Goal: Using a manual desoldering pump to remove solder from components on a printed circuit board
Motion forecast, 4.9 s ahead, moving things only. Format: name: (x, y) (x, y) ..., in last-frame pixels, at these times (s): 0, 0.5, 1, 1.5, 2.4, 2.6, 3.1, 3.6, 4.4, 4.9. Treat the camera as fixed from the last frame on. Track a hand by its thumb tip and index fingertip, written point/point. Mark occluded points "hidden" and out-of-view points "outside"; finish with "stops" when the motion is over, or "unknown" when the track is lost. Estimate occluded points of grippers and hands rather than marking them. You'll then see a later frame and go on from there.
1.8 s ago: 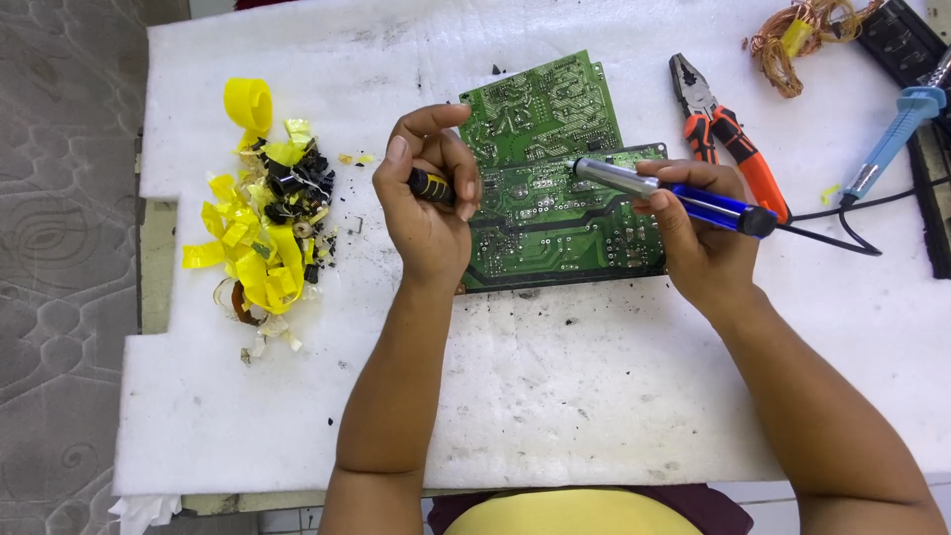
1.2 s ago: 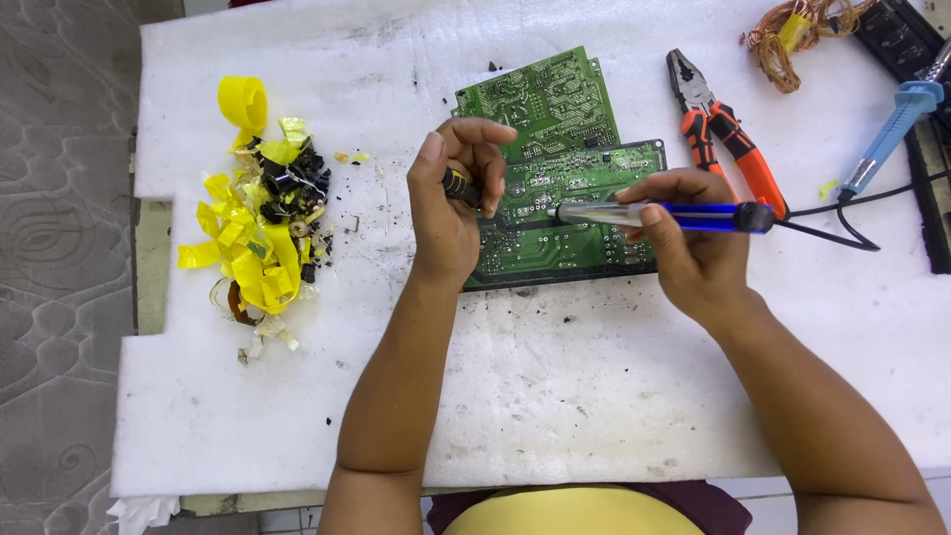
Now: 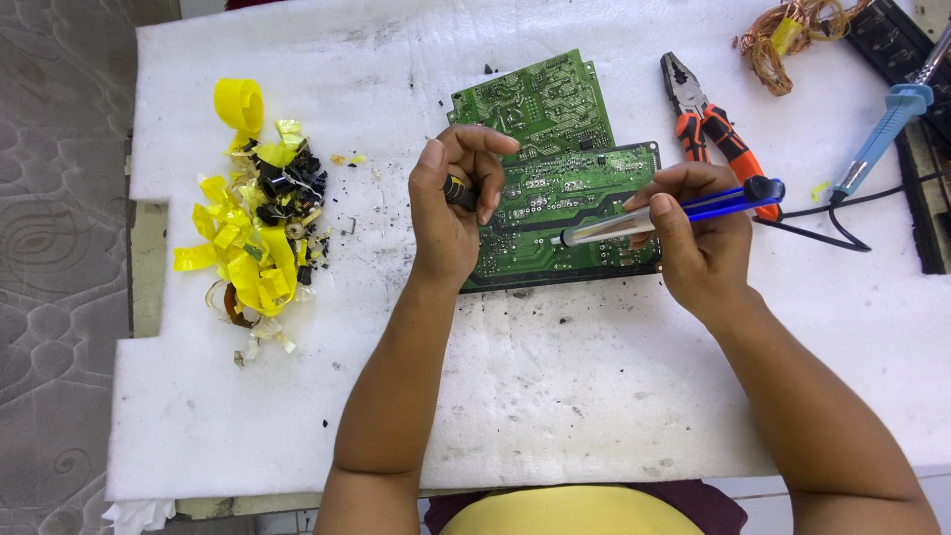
blue and silver desoldering pump: (666, 215) (670, 208) (666, 210) (631, 217) (657, 218) (681, 205) (660, 212) (658, 219) (653, 214) (667, 205)
left hand: (434, 143)/(510, 139) (443, 149)/(519, 144) (440, 148)/(521, 143) (437, 147)/(520, 142) (442, 149)/(522, 145) (443, 149)/(522, 145) (445, 150)/(524, 146) (444, 151)/(523, 147) (447, 151)/(525, 147) (452, 152)/(528, 150)
right hand: (658, 197)/(658, 180) (660, 193)/(662, 177) (659, 190)/(655, 179) (624, 207)/(625, 194) (641, 209)/(654, 193) (672, 194)/(682, 181) (650, 204)/(660, 186) (649, 208)/(658, 189) (637, 205)/(646, 186) (655, 195)/(658, 179)

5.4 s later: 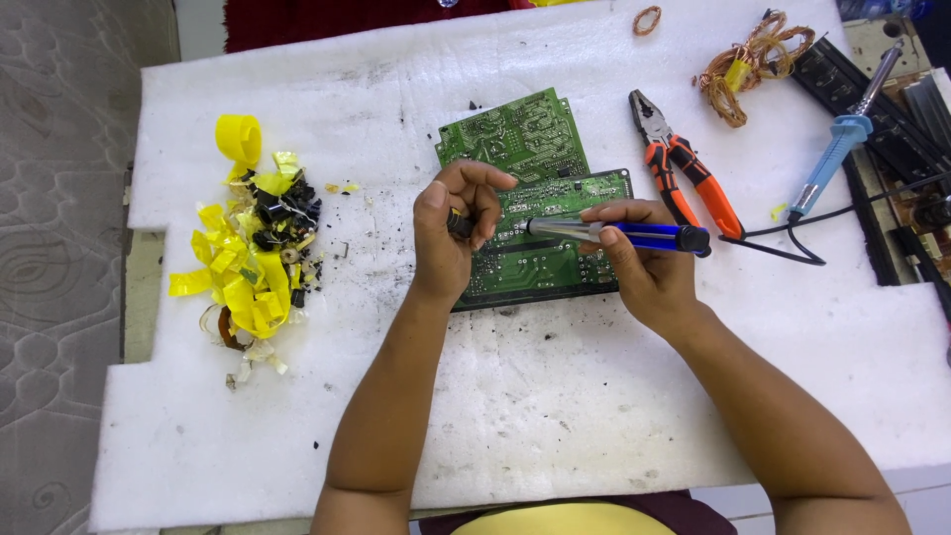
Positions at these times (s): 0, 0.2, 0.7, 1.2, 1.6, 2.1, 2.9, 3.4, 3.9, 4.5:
blue and silver desoldering pump: (614, 233) (622, 223) (590, 241) (581, 241) (577, 236) (562, 255) (554, 260) (535, 275) (530, 273) (518, 283)
black and yellow screwdriver: (462, 224) (458, 223) (441, 216) (441, 215) (441, 215) (439, 215) (393, 200) (401, 201) (402, 202) (376, 198)
left hand: (438, 181)/(508, 176) (431, 180)/(506, 175) (407, 172)/(493, 168) (405, 172)/(492, 168) (405, 172)/(493, 168) (402, 172)/(491, 169) (352, 156)/(436, 150) (368, 155)/(444, 152) (369, 155)/(444, 153) (336, 152)/(415, 155)
right hand: (600, 228)/(601, 215) (612, 219)/(614, 207) (581, 242)/(586, 227) (576, 244)/(579, 228) (571, 244)/(575, 226) (554, 260)/(556, 243) (552, 271)/(549, 253) (529, 288)/(523, 268) (530, 288)/(521, 268) (526, 296)/(506, 276)

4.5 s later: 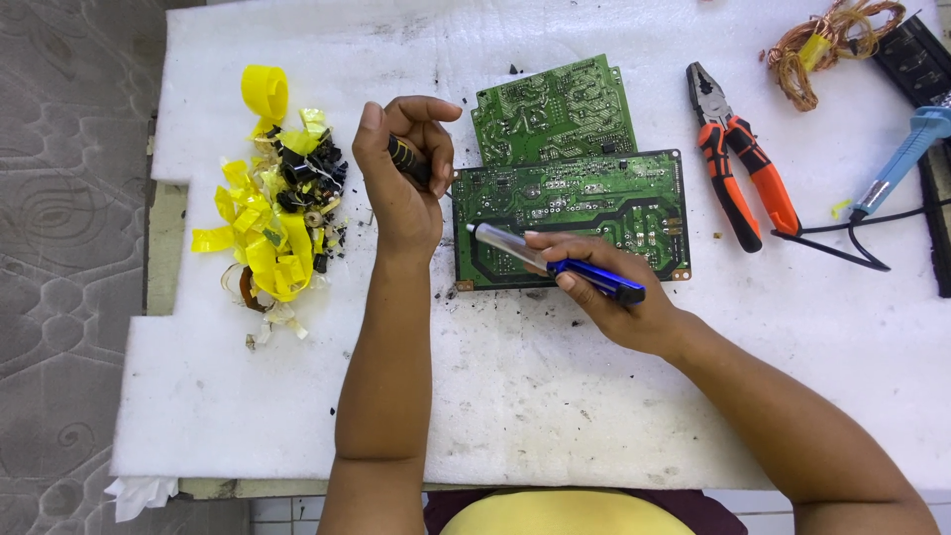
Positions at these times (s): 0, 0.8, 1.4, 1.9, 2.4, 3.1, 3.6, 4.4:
blue and silver desoldering pump: (556, 265) (573, 271) (599, 251) (612, 248) (626, 251) (616, 225) (652, 223) (678, 201)
black and yellow screwdriver: (412, 162) (417, 162) (446, 166) (454, 172) (456, 173) (465, 177) stops
left hand: (373, 109)/(456, 117) (382, 108)/(460, 117) (410, 114)/(496, 119) (423, 119)/(504, 124) (428, 121)/(508, 126) (433, 124)/(518, 132) stops
right hand: (562, 279)/(543, 256) (580, 279)/(561, 261) (601, 250)/(587, 235) (615, 240)/(601, 231) (626, 241)/(614, 234) (616, 225)/(609, 214) (659, 207)/(647, 202) (685, 188)/(676, 177)

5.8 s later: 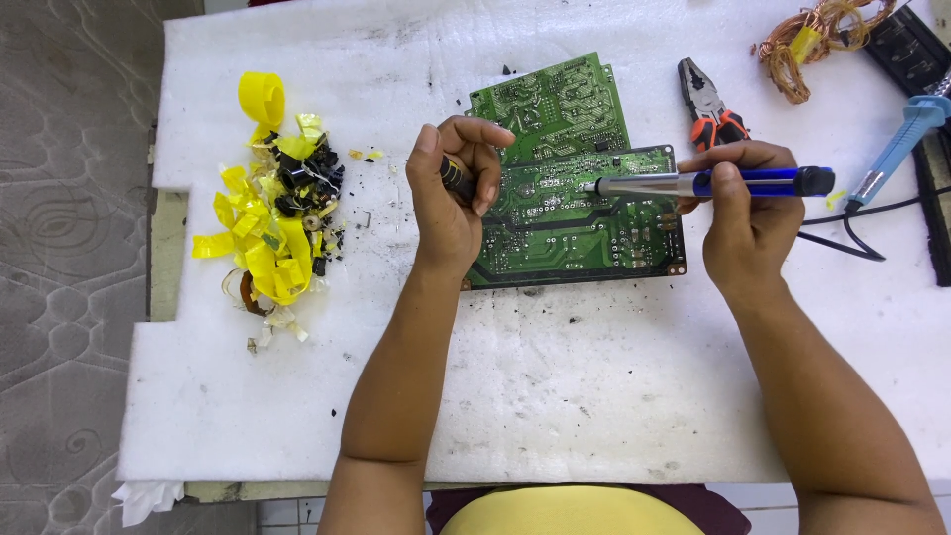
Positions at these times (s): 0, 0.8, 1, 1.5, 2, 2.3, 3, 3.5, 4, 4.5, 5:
blue and silver desoldering pump: (704, 184) (642, 188) (621, 197) (690, 200) (643, 220) (602, 218) (716, 181) (610, 213) (634, 199) (703, 197) (685, 192)
black and yellow screwdriver: (459, 180) (462, 182) (465, 182) (463, 183) (466, 182) (467, 183) (466, 180) (470, 183) (473, 184) (456, 181) (480, 187)
left hand: (431, 132)/(509, 143) (434, 130)/(511, 135) (436, 130)/(514, 134) (434, 131)/(513, 135) (440, 131)/(515, 137) (437, 132)/(515, 136) (439, 133)/(515, 145) (442, 132)/(518, 138) (445, 134)/(521, 138) (419, 132)/(502, 147) (436, 160)/(517, 162)
right hand: (723, 164)/(718, 157) (659, 180)/(653, 173) (628, 196)/(627, 185) (702, 188)/(700, 171) (652, 209)/(642, 198) (612, 220)/(610, 207) (740, 159)/(739, 146) (619, 210)/(616, 200) (638, 200)/(637, 188) (725, 174)/(721, 165) (706, 176)/(704, 162)

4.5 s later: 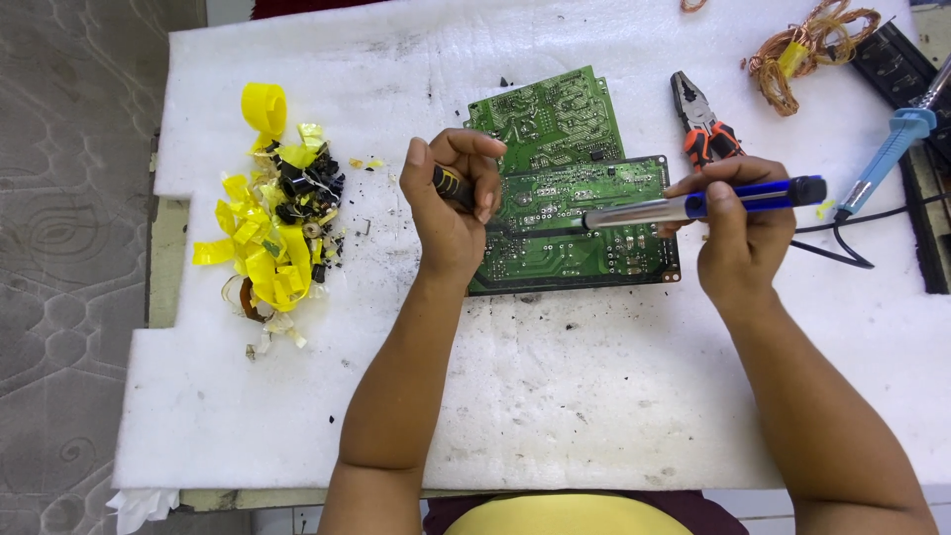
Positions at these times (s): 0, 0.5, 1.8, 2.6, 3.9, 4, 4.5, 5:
blue and silver desoldering pump: (695, 205) (678, 201) (632, 136) (699, 116) (719, 104) (727, 100) (702, 108) (654, 137)
black and yellow screwdriver: (455, 189) (478, 195) (492, 202) (488, 197) (485, 195) (483, 194) (423, 176) (437, 183)
left hand: (419, 141)/(500, 156) (435, 168)/(514, 170) (444, 172)/(551, 168) (440, 166)/(546, 174) (438, 166)/(545, 172) (436, 167)/(543, 171) (358, 147)/(451, 146) (373, 155)/(481, 144)
right hand: (717, 183)/(713, 175) (698, 185)/(696, 171) (602, 142)/(627, 111) (663, 115)/(688, 94) (689, 101)/(705, 90) (696, 96)/(713, 86) (668, 108)/(686, 94) (629, 138)/(634, 126)

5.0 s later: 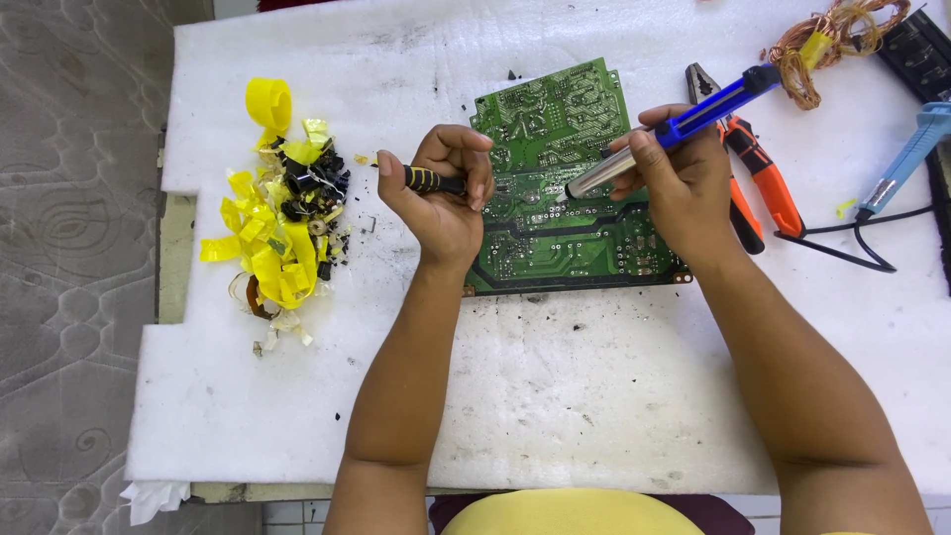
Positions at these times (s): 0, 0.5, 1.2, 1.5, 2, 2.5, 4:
blue and silver desoldering pump: (667, 134) (645, 145) (643, 149) (644, 154) (627, 163) stops
left hand: (376, 155)/(487, 142) (390, 155)/(498, 144) (396, 153)/(504, 143) (400, 154)/(505, 143) (394, 149)/(496, 141) (401, 150)/(502, 141) (394, 146)/(487, 146)
right hand: (640, 135)/(646, 122) (623, 142)/(623, 134) (621, 149)/(622, 140) (621, 151)/(622, 141) (604, 162)/(606, 150) stops

